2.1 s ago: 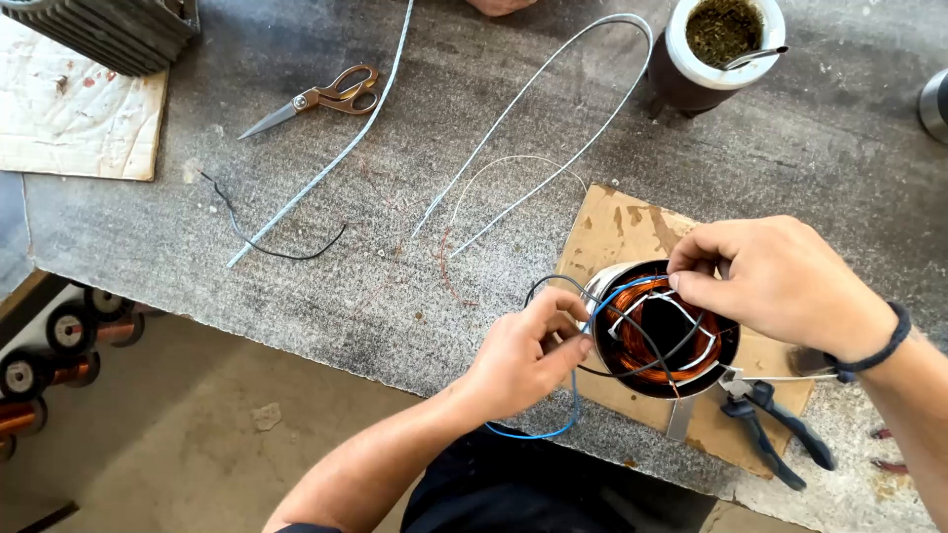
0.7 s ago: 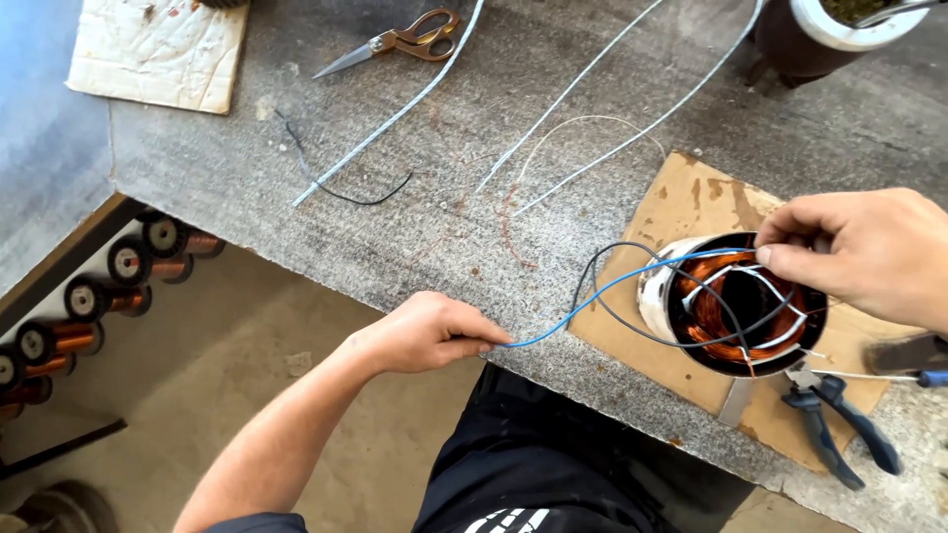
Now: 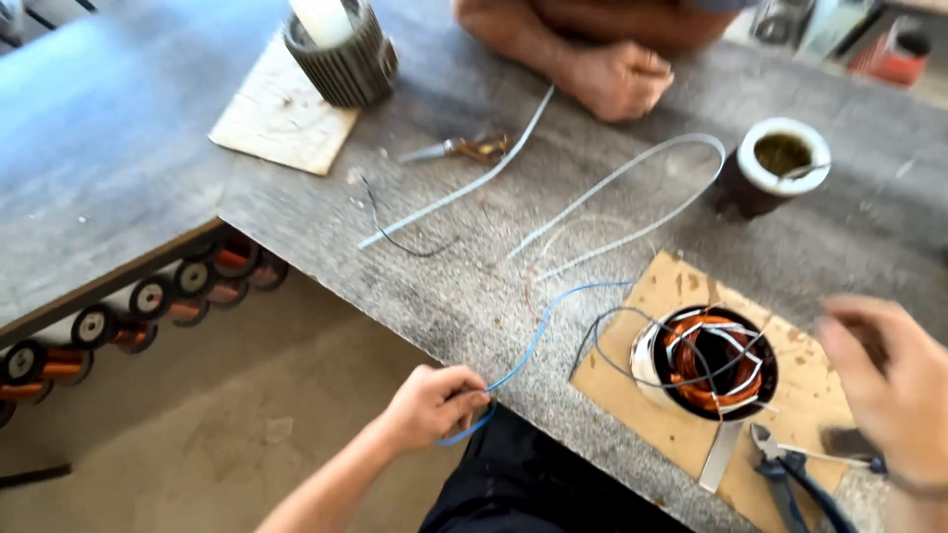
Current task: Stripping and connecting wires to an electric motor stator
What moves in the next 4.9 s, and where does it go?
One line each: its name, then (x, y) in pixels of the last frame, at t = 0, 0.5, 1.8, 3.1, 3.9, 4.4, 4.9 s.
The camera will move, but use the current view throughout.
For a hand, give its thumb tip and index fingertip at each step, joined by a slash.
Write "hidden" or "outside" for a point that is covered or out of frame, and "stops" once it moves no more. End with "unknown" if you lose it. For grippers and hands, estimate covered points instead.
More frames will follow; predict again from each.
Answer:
short blue wire: (536, 333) (491, 348) (542, 355) hidden (617, 214) (633, 501) (579, 460)
long blue wire: hidden hidden hidden (400, 146) (473, 268) stops
dark-handled cutting pliers: (788, 477) (791, 459) (533, 438) (669, 470) (814, 486) (829, 491) (829, 491)
left hand: (487, 398)/(480, 405) (461, 401)/(469, 415) (490, 417)/(498, 422) (404, 267)/(416, 255) (559, 339)/(575, 342) (559, 492)/(565, 491) (503, 397)/(489, 398)
right hand: (829, 326)/(828, 307) (768, 467)/(818, 451) (540, 467)/(528, 423) (676, 492)/(685, 449) (775, 499)/(811, 471) (748, 531)/(705, 532) outside

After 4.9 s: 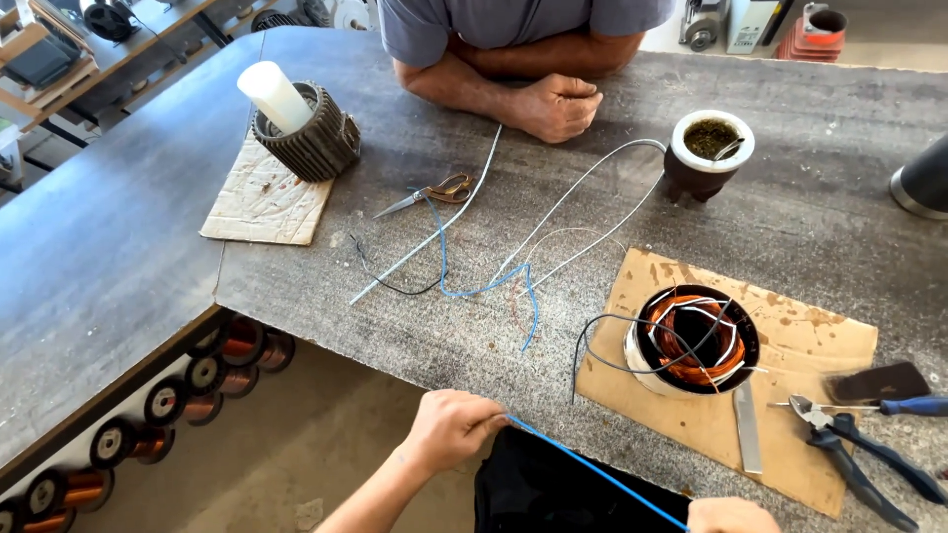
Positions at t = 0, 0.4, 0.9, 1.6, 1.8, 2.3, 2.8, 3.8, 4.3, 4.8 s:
short blue wire: (595, 468) (608, 511) (665, 483) (714, 495) (717, 492) (712, 504) (710, 516) (710, 524) (707, 518) (698, 521)
dark-handled cutting pliers: (841, 444) (841, 444) (841, 444) outside (733, 526) (713, 516) (712, 523) (714, 526) (708, 509) (698, 525)
left hand: (504, 416)/(491, 421) (615, 523)/(627, 476) (645, 472)/(647, 487) (698, 482)/(700, 498) (698, 489)/(701, 492) (692, 498)/(683, 499) (688, 507)/(682, 506) (694, 505)/(701, 521) (682, 511)/(689, 507) (679, 503)/(665, 511)
right hand: outside outside (942, 518)/(919, 530) outside/(726, 520) (728, 530)/(717, 484) (701, 509)/(704, 469) (699, 505)/(702, 486) (697, 487)/(706, 469) (687, 498)/(703, 456) (680, 509)/(683, 474)

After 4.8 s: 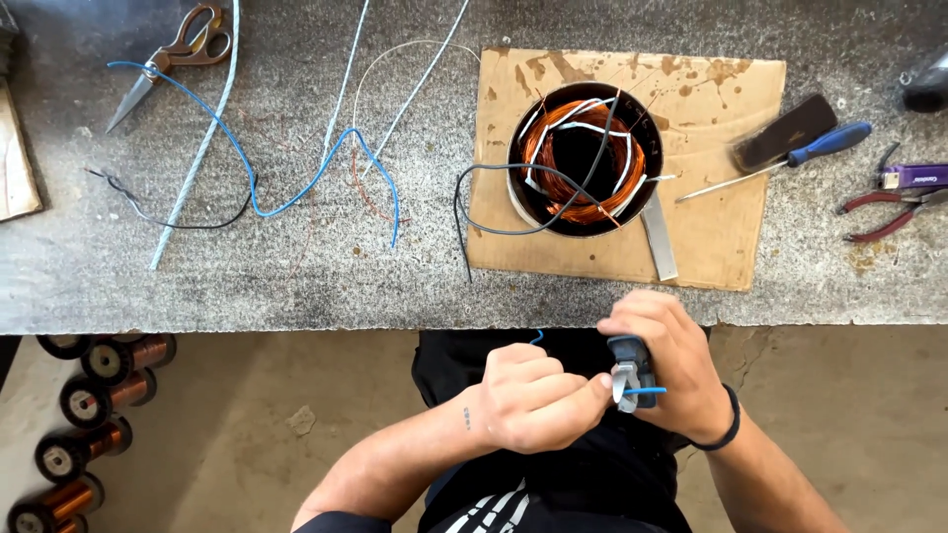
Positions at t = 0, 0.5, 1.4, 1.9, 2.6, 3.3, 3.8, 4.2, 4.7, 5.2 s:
short blue wire: (631, 391) (648, 413) (438, 344) (450, 234) (518, 97) (534, 94) (502, 140) (475, 180) (475, 185) (475, 190)
dark-handled cutting pliers: (631, 373) (645, 400) (801, 340) (729, 257) (730, 242) stops
left hand: (607, 380)/(594, 391) (625, 426)/(633, 418) (434, 342)/(449, 330) (465, 129)/(460, 135) (513, 101)/(523, 90) (529, 85)/(528, 83) (520, 71)/(520, 80) (517, 81)/(518, 74) (515, 60)/(515, 85) (521, 78)/(522, 69)
right hand: (609, 368)/(606, 325) (617, 411)/(617, 377) (760, 340)/(776, 303) (744, 279)/(761, 228) (558, 78)/(538, 64) (552, 90)/(558, 94) (551, 84)/(544, 62) (540, 35)/(510, 37) (549, 86)/(579, 105) (548, 38)/(535, 45)

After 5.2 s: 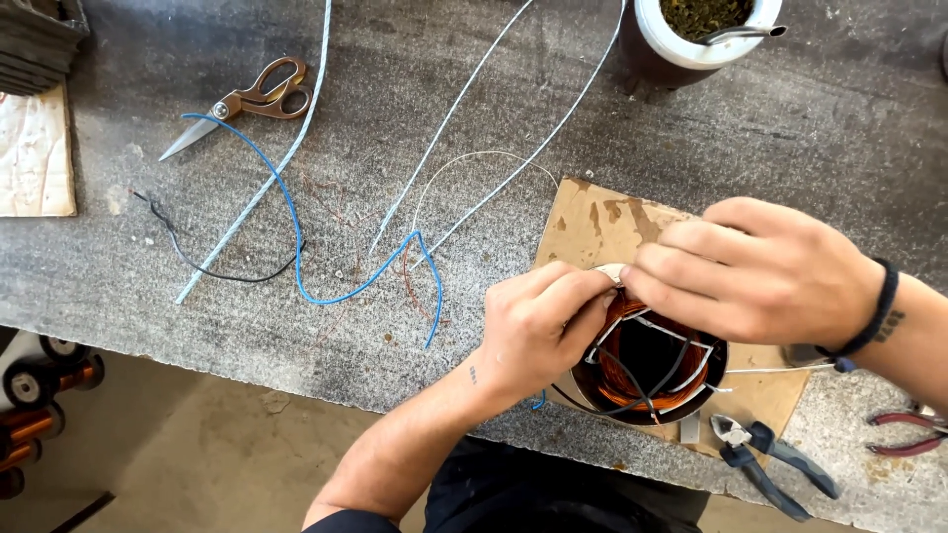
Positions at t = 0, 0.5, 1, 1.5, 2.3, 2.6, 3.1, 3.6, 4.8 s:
short blue wire: (536, 400) (536, 400) (538, 402) (547, 400) (552, 406) (554, 408) (557, 403) (561, 403) (537, 347)
left hand: (608, 289)/(610, 281) (608, 289)/(609, 292) (606, 291)/(610, 289) (606, 291)/(612, 285) (608, 294)/(611, 290) (605, 296)/(609, 291) (609, 294)/(613, 290) (608, 294)/(612, 291) (543, 331)/(547, 306)
right hand: (650, 280)/(633, 273) (639, 291)/(645, 280) (645, 287)/(655, 284) (656, 283)/(665, 259) (672, 276)/(669, 253) (678, 292)/(659, 271) (650, 276)/(660, 287) (672, 278)/(659, 267) (847, 434)/(826, 429)

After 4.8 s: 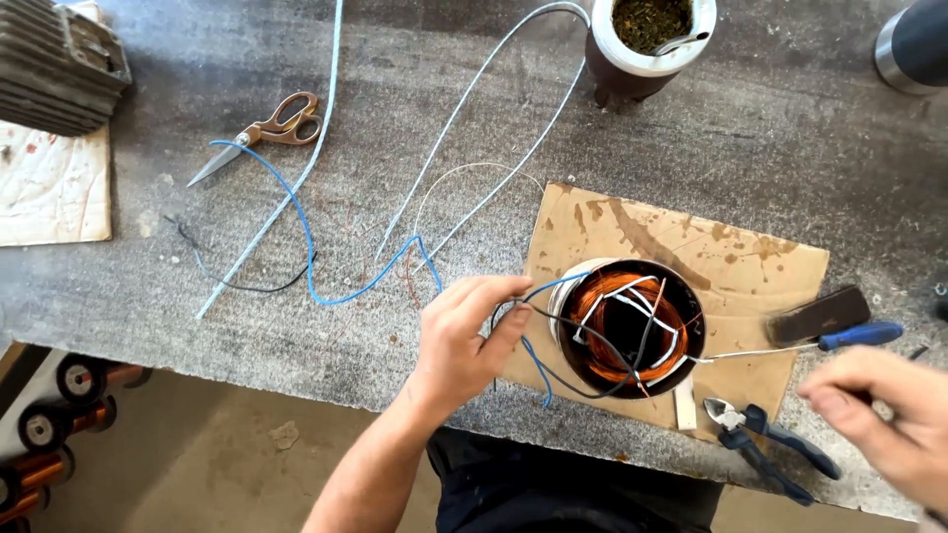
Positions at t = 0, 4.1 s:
long blue wire: (323, 301) (387, 383)
left hand: (526, 307)/(529, 286) (481, 453)/(478, 447)

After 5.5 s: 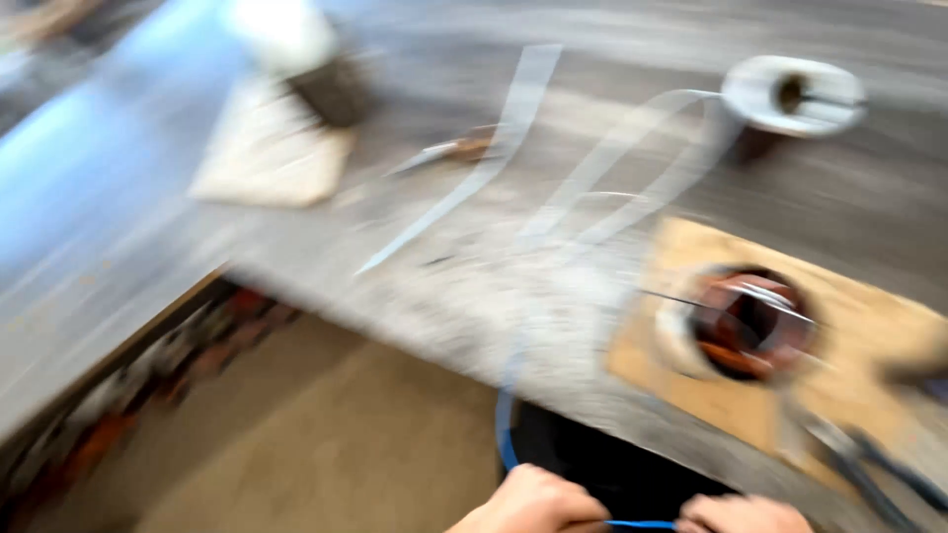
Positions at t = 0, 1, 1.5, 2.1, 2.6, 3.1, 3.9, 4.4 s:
long blue wire: (511, 444) (643, 477) (664, 437) (690, 455) (681, 427) (685, 434) (707, 367) (741, 365)
left hand: (606, 523)/outside (620, 490)/(638, 482) (648, 440)/(653, 442) (674, 457)/(679, 457) (660, 426)/(668, 425) (665, 432)/(672, 429) (677, 363)/(694, 358) (725, 383)/(731, 363)
right hand: (675, 525)/(689, 523) (677, 478)/(677, 477) (801, 347)/(801, 341) (795, 303)/(791, 304) (790, 330)/(791, 324) (784, 328)/(793, 320) (785, 334)/(779, 327) (792, 322)/(793, 318)

